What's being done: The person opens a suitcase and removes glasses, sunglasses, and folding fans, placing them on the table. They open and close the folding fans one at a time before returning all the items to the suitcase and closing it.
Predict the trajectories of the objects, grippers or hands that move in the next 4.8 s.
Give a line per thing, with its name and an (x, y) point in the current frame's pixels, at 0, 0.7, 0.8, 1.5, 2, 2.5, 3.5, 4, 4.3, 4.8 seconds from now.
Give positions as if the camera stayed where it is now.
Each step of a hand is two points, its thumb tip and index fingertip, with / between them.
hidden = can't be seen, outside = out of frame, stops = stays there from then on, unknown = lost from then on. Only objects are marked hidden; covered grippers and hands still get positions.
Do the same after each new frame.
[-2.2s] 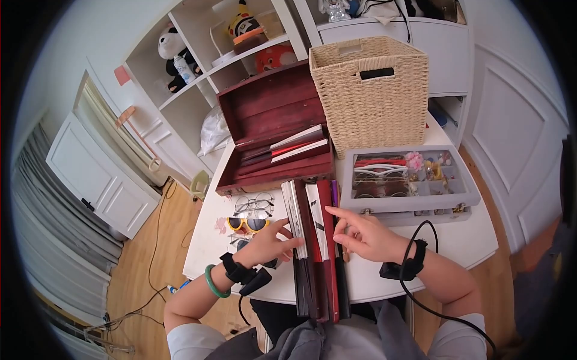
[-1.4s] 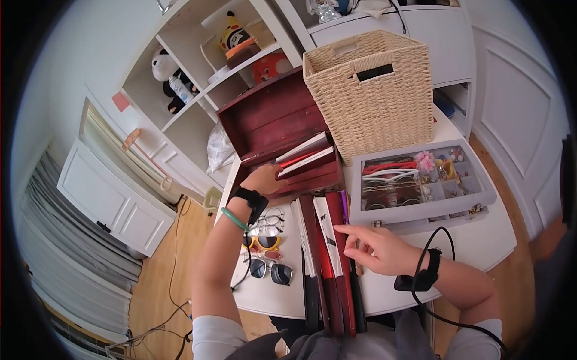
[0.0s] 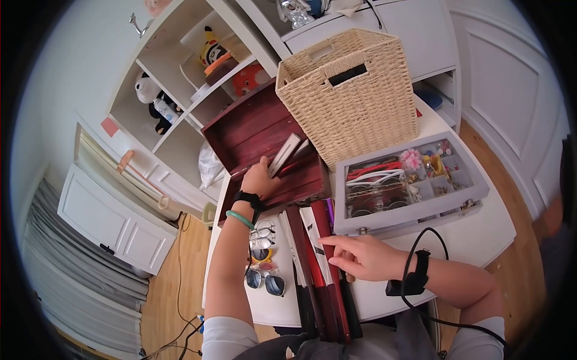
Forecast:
white folding fan with black character and red-brown ribs: (270, 172) (241, 186) (245, 194) (293, 152) (316, 139) (299, 142) (303, 198) (307, 202) (307, 218) (310, 247)
left hand: (277, 180)/(266, 165) (264, 141)/(266, 136) (284, 146)/(282, 140) (300, 161)/(299, 145) (267, 183)/(271, 168) (264, 187)/(268, 165) (275, 181)/(297, 177) (280, 181)/(298, 184) (285, 183)/(305, 186) (295, 212)/(302, 211)
right hand: (334, 262)/(323, 243) (338, 245)/(337, 204) (346, 244)/(334, 209) (369, 202)/(356, 212) (397, 173)/(385, 167) (368, 198)/(358, 183) (346, 240)/(333, 204) (345, 249)/(332, 210) (343, 258)/(324, 216) (342, 245)/(328, 219)

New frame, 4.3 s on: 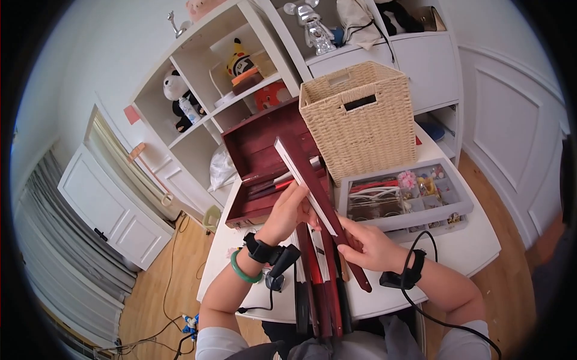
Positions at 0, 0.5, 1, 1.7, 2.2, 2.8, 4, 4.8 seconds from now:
white folding fan with black character and red-brown ribs: (320, 207) (318, 235) (316, 265) stops
white folding fan with two black characters and dark ribs: (280, 179) (280, 179) (280, 179) (293, 169) (294, 168) (290, 168) (291, 174) (259, 132)
red folding fan with gold CHINA lettering: (279, 186) (279, 186) (279, 186) (279, 186) (289, 178) (295, 173) hidden (304, 179)
left hand: (304, 181)/(318, 187) (308, 206)/(313, 208) (312, 249)/(302, 234) (296, 180)/(293, 164) (298, 180)/(292, 165) (289, 177)/(287, 166) (293, 189)/(290, 174) (273, 129)/(258, 126)
right hand: (343, 249)/(332, 211) (345, 236)/(334, 215) (335, 254)/(325, 237) (333, 266)/(325, 252) (334, 265)/(325, 251) (334, 264)/(325, 252) (334, 263)/(327, 255) (336, 248)/(329, 234)

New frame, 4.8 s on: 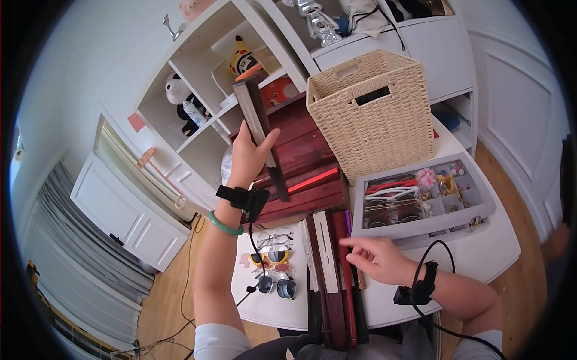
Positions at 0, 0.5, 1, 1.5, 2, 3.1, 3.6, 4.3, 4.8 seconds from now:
white folding fan with two black characters and dark ribs: (261, 138) (324, 158) (340, 145) (335, 142) (322, 149) (348, 130) (338, 138) (326, 201) (340, 213)
left hand: (278, 131)/(262, 128) (329, 145)/(324, 143) (320, 160)/(318, 146) (329, 180)/(317, 146) (318, 187)/(319, 181) (300, 201)/(309, 201) (295, 202)/(304, 202) (309, 210)/(326, 199) (324, 208)/(338, 206)
right hand: (351, 260)/(344, 244) (368, 233)/(353, 224) (398, 199)/(385, 205) (394, 200)/(380, 208) (388, 205)/(355, 227) (405, 188)/(403, 198) (395, 196)/(390, 202) (356, 261)/(352, 262) (359, 254)/(355, 216)

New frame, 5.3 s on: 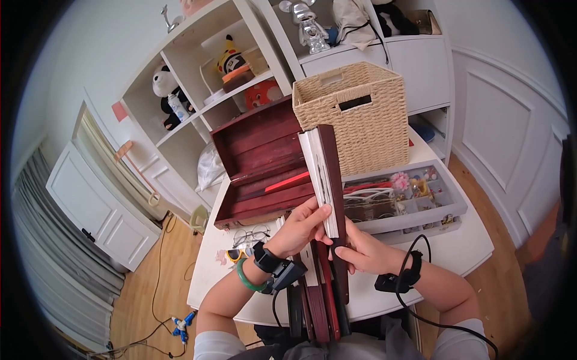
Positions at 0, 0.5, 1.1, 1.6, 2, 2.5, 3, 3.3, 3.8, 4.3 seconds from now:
white folding fan with two black characters and dark ribs: (330, 209) (335, 212) (265, 164) (278, 185) (279, 190) (281, 184) (281, 184) (281, 185) (260, 165) (298, 222)
red folding fan with gold CHINA lettering: (274, 187) (274, 187) (274, 187) (274, 187) (274, 187) (281, 175) (280, 178) (281, 180) hidden hidden
left hand: (325, 205)/(336, 205) (325, 201)/(337, 196) (268, 158)/(274, 150) (273, 198)/(274, 188) (278, 201)/(278, 188) (282, 196)/(278, 175) (282, 194)/(277, 176) (281, 195)/(280, 181) (263, 173)/(258, 160) (314, 233)/(308, 214)
right hand: (341, 250)/(331, 214) (345, 234)/(328, 222) (339, 245)/(322, 227) (335, 248)/(321, 235) (333, 248)/(322, 237) (333, 249)/(323, 237) (331, 252)/(321, 242) (332, 251)/(322, 242) (332, 251)/(322, 243) (332, 244)/(333, 245)

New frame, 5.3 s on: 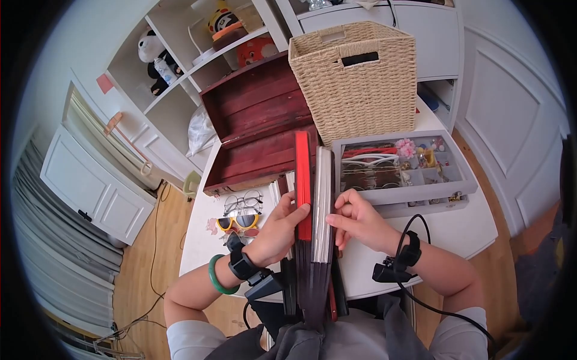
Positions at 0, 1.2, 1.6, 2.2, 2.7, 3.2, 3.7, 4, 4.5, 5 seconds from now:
white folding fan with two black characters and dark ribs: (321, 229) (338, 248) stops
red folding fan with gold CHINA lettering: (304, 220) (300, 150) (305, 131) (307, 125) (345, 123) (333, 126) (337, 107) (329, 105) (291, 100) (321, 88)
left hand: (307, 204)/(312, 194) (295, 144)/(301, 136) (284, 152)/(290, 141) (322, 168)/(317, 140) (316, 164)/(292, 136) (292, 147)/(303, 154) (266, 136)/(281, 140) (257, 134)/(271, 135) (244, 134)/(256, 140) (256, 138)/(265, 139)
right hand: (330, 218)/(337, 210) (351, 190)/(340, 209) (368, 174)/(356, 184) (344, 196)/(329, 208) (352, 200)/(328, 209) (362, 174)/(346, 184) (399, 155)/(374, 159) (385, 160)/(371, 161) (373, 164)/(363, 166) (385, 152)/(375, 155)

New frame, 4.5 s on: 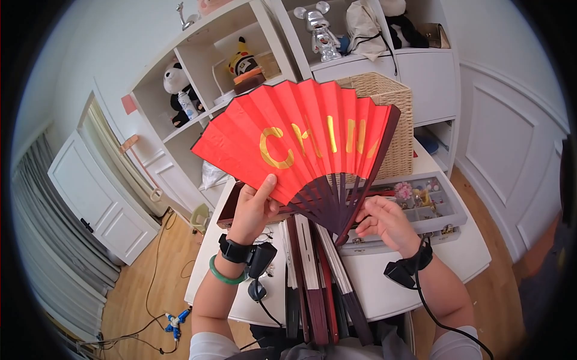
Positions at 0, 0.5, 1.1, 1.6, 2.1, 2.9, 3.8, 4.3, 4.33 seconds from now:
red folding fan with gold CHINA lettering: (307, 151) (330, 142) (339, 141) (331, 155) (325, 196) (322, 195) (312, 190) (317, 189) (318, 189)
left hand: (268, 175)/(276, 181) (277, 180)/(284, 181) (277, 189)/(282, 187) (279, 192)/(285, 186) (301, 197)/(314, 188) (294, 195)/(303, 177) (281, 227)/(297, 204) (295, 212)/(305, 201) (296, 211)/(306, 200)
right hand: (370, 204)/(363, 206) (382, 193)/(373, 196) (392, 190)/(383, 191) (375, 199)/(369, 202) (345, 252)/(340, 254) (346, 247)/(341, 248) (353, 234)/(346, 234) (348, 243)/(338, 242) (348, 242)/(338, 241)

